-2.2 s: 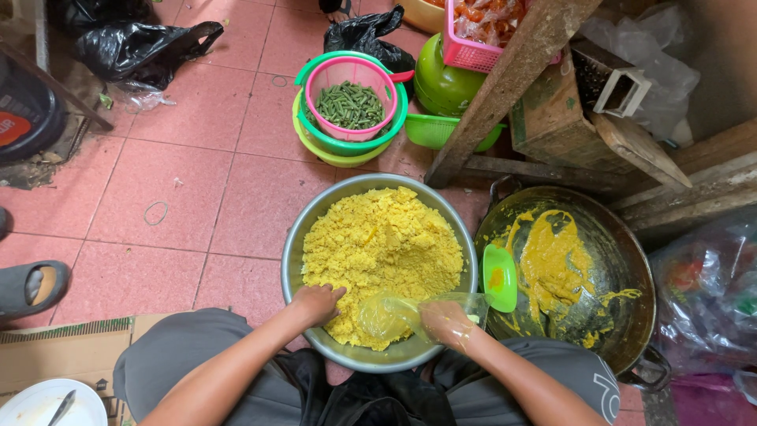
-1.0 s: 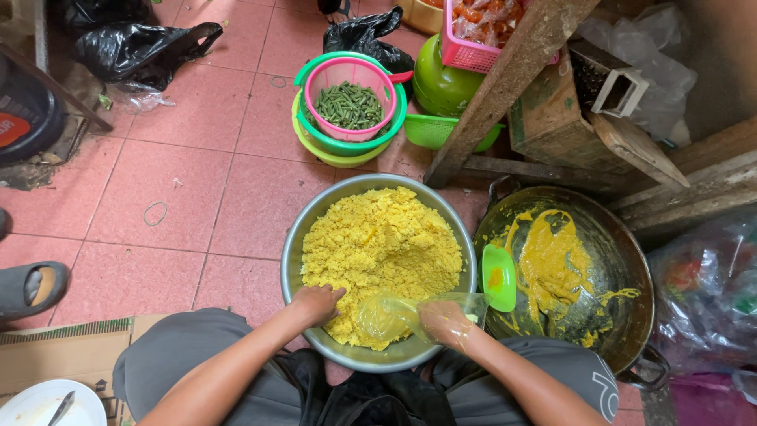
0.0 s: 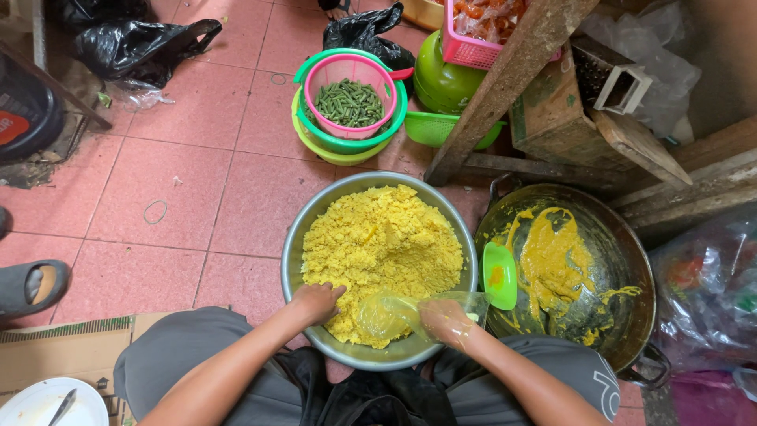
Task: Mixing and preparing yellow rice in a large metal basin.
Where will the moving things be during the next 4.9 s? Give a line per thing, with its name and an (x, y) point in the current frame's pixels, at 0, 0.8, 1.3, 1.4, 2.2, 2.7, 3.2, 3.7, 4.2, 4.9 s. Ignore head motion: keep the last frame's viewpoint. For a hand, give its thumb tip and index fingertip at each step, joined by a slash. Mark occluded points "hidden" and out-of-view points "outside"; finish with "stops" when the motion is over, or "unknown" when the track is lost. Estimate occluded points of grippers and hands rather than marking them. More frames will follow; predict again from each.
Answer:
pale rice paddle wrapped in clear plastic: (405, 311) (404, 311) (404, 311) (404, 312) (405, 310) (410, 295) (411, 244) (404, 252) (416, 301) (423, 311)
left hand: (339, 310)/(342, 288) (338, 310)/(341, 288) (338, 311)/(341, 289) (338, 311)/(341, 289) (338, 311)/(342, 288) (340, 308)/(346, 278) (352, 279)/(343, 230) (350, 278)/(345, 230) (350, 279)/(349, 231) (344, 309)/(351, 274)
right hand: (428, 320)/(429, 317) (429, 320)/(428, 318) (430, 321)/(429, 319) (430, 321)/(429, 318) (429, 318)/(430, 315) (432, 305)/(434, 299) (406, 286)/(428, 242) (413, 281)/(429, 245) (420, 307)/(441, 299) (447, 308)/(446, 304)

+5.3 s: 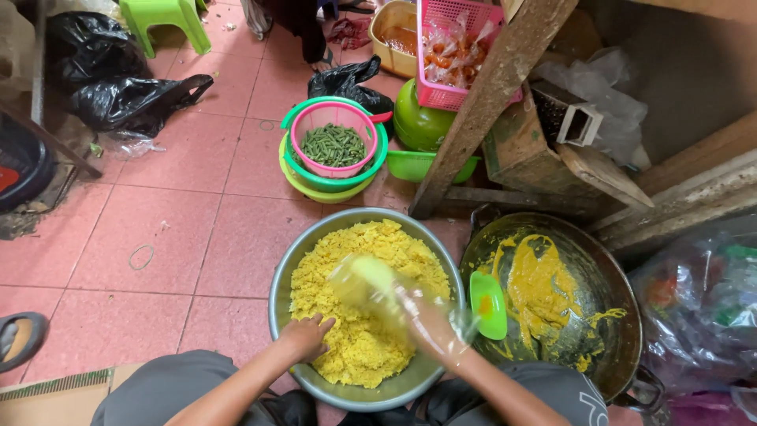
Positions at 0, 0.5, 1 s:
pale rice paddle wrapped in clear plastic: (378, 282) (452, 242) (408, 286)
left hand: (326, 349)/(332, 318) (316, 258)/(286, 216) (341, 278)/(314, 238)
right hand: (413, 307)/(404, 283) (447, 262)/(459, 247) (416, 288)/(425, 292)

